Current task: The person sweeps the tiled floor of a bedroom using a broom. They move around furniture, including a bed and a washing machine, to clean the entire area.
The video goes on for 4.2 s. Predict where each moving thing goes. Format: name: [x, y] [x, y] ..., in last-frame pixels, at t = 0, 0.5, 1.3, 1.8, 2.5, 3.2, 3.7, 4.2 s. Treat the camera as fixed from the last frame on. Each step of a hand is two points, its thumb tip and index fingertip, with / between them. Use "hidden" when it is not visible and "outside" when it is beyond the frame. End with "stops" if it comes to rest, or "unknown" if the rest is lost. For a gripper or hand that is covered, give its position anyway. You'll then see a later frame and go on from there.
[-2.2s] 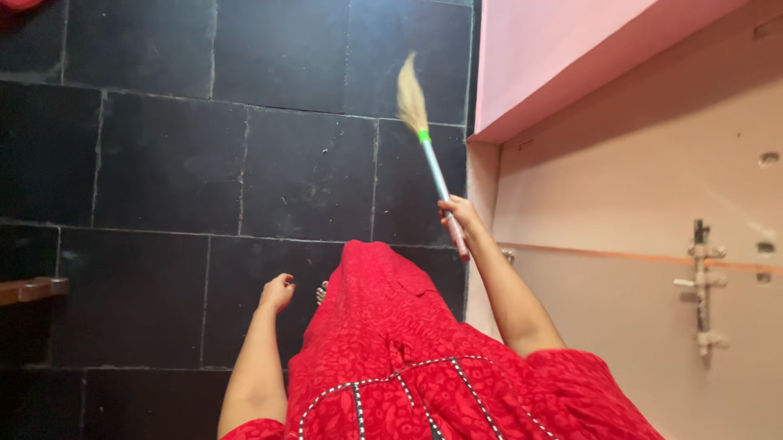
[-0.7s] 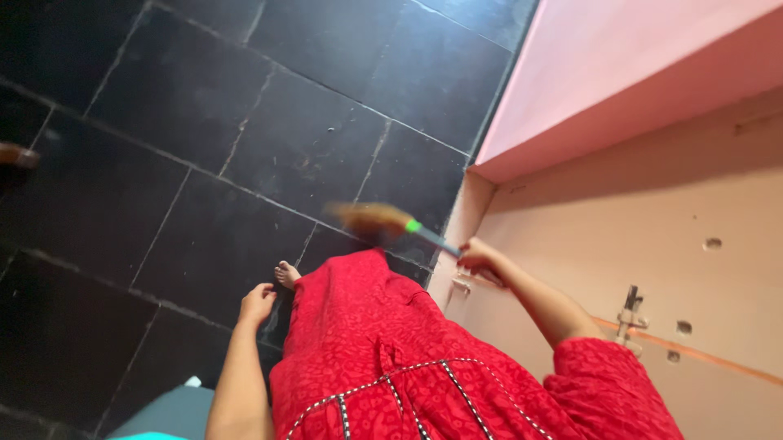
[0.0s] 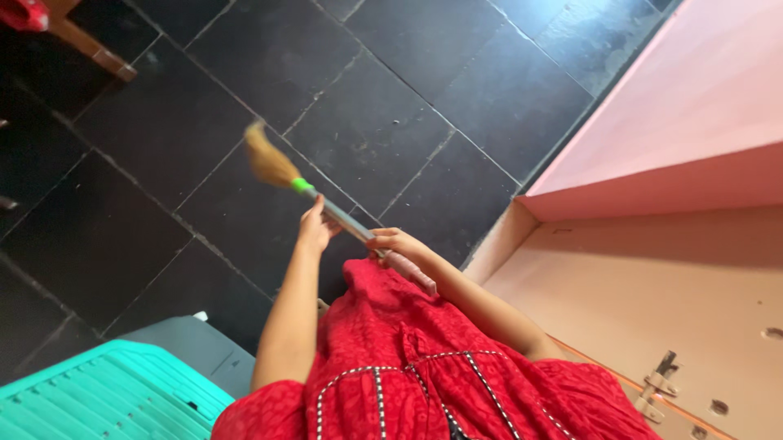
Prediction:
grass broom with green collar: [302, 186] [230, 199] [274, 241] [464, 138] [472, 177] [371, 158] [353, 104] [434, 71]
left hand: [321, 198]/[320, 205] [278, 200]/[270, 203] [304, 245]/[298, 242] [286, 291]/[285, 288] [305, 228]/[304, 223] [254, 183]/[256, 179] [228, 199]/[229, 197] [249, 167]/[248, 166]
right hand: [372, 240]/[367, 244] [346, 251]/[355, 201] [330, 262]/[328, 267] [467, 177]/[467, 182] [482, 220]/[479, 220] [394, 197]/[393, 201] [379, 170]/[379, 163] [429, 108]/[430, 111]

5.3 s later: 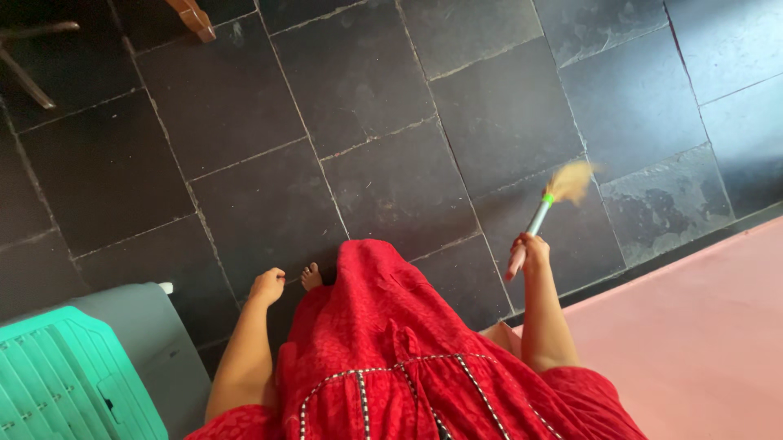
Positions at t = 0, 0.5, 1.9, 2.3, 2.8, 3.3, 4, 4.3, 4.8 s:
grass broom with green collar: [548, 198] [361, 189] [447, 133] [304, 86] [492, 112] [409, 48] [512, 25] outside outside
left hand: [287, 274]/[285, 269] [294, 246]/[294, 240] [191, 161]/[192, 156] [195, 152]/[196, 148] [228, 143]/[228, 140] [331, 87]/[332, 83] [320, 92]/[319, 91] [332, 27]/[332, 25] outside
right hand: [520, 230]/[518, 232] [396, 240]/[393, 243] [415, 161]/[412, 166] [319, 149]/[318, 154] [464, 125]/[461, 130] [429, 100]/[425, 106] [503, 94]/[498, 95] [417, 47]/[413, 55] outside

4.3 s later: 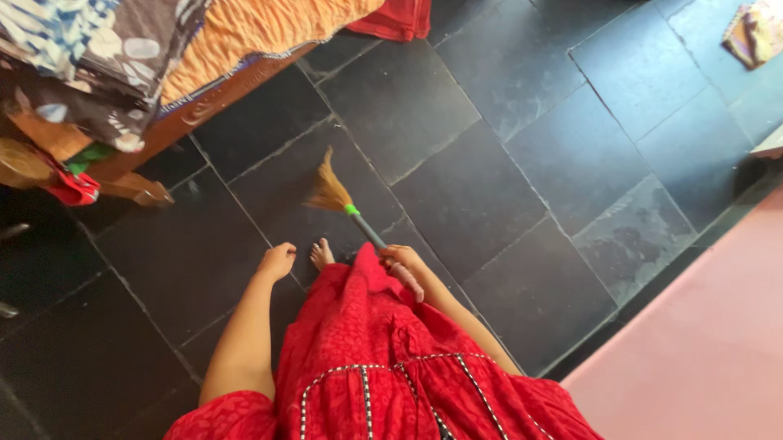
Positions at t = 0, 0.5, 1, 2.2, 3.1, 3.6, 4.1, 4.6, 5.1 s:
grass broom with green collar: [351, 210] [457, 154] [339, 128] [547, 43] [576, 73] [503, 29] outside outside outside
left hand: [298, 251]/[297, 245] [230, 218]/[230, 215] [232, 163]/[233, 160] [322, 117]/[319, 116] [391, 53]/[390, 52] [395, 4]/[395, 5] outside outside outside
right hand: [383, 250]/[381, 255] [427, 188]/[427, 189] [356, 165]/[356, 174] [523, 58]/[523, 62] [540, 98]/[540, 98] [503, 59]/[499, 64] [507, 28]/[508, 27] [587, 12]/[586, 15] outside

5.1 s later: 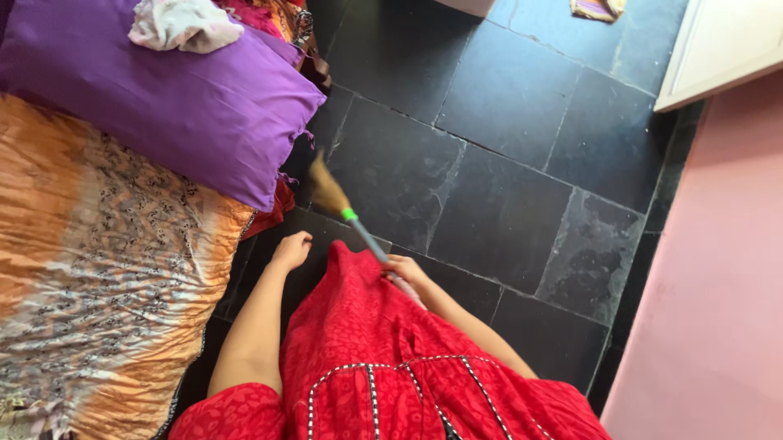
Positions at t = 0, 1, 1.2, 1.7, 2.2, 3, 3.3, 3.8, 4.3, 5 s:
grass broom with green collar: [349, 215] [308, 114] [360, 83] [426, 50] [512, 40] outside outside outside outside outside
left hand: [311, 242]/[312, 236] [279, 123]/[282, 118] [261, 106]/[264, 102] [323, 64]/[327, 62] [373, 22]/[373, 22] outside outside outside outside outside
right hand: [383, 262]/[378, 258] [337, 154]/[334, 158] [377, 115]/[376, 123] [445, 124]/[452, 110] [513, 73]/[510, 79] outside outside outside outside outside

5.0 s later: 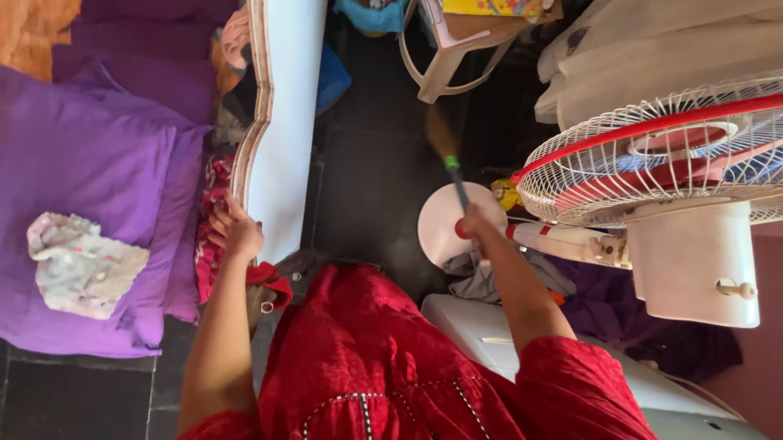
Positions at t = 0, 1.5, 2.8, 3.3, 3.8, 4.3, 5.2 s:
grass broom with green collar: [451, 163] [363, 313] [364, 337] [269, 338] [285, 428] [230, 414] [214, 414]
left hand: [261, 225]/[220, 193] [258, 418]/[241, 399] [261, 350]/[270, 322] [257, 351]/[265, 339] [256, 359]/[255, 357] [256, 355]/[255, 350] [179, 414]/[219, 415]
right hand: [463, 222]/[466, 215] [446, 334]/[425, 322] [438, 412]/[420, 375] [270, 388]/[271, 386] outside outside outside

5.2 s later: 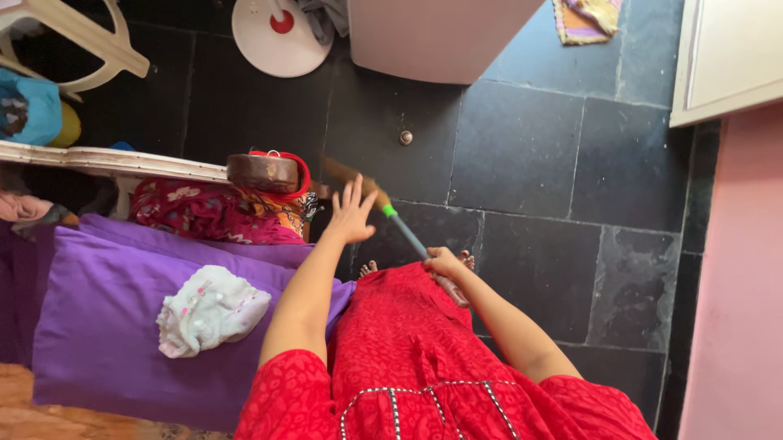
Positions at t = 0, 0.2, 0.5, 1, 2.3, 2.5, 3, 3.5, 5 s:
grass broom with green collar: [389, 210] [396, 196] [363, 200] [452, 136] [491, 148] [487, 148] [490, 148] [529, 130] [386, 167]
small round steel object: [406, 137] [406, 137] [406, 137] [406, 137] [406, 137] [406, 137] [418, 157] [490, 176] [379, 197]
left hand: [371, 231]/[374, 194] [363, 257]/[369, 235] [362, 262]/[362, 248] [388, 243]/[389, 234] [407, 152]/[417, 138] [410, 144]/[421, 133] [423, 160]/[415, 147] [490, 170]/[490, 167] [381, 178]/[380, 196]
right hand: [419, 263]/[419, 249] [417, 269]/[420, 250] [410, 259]/[406, 238] [474, 176]/[472, 182] [439, 203]/[441, 200] [434, 202]/[435, 200] [436, 206]/[437, 204] [503, 181]/[489, 181] [412, 234]/[416, 240]

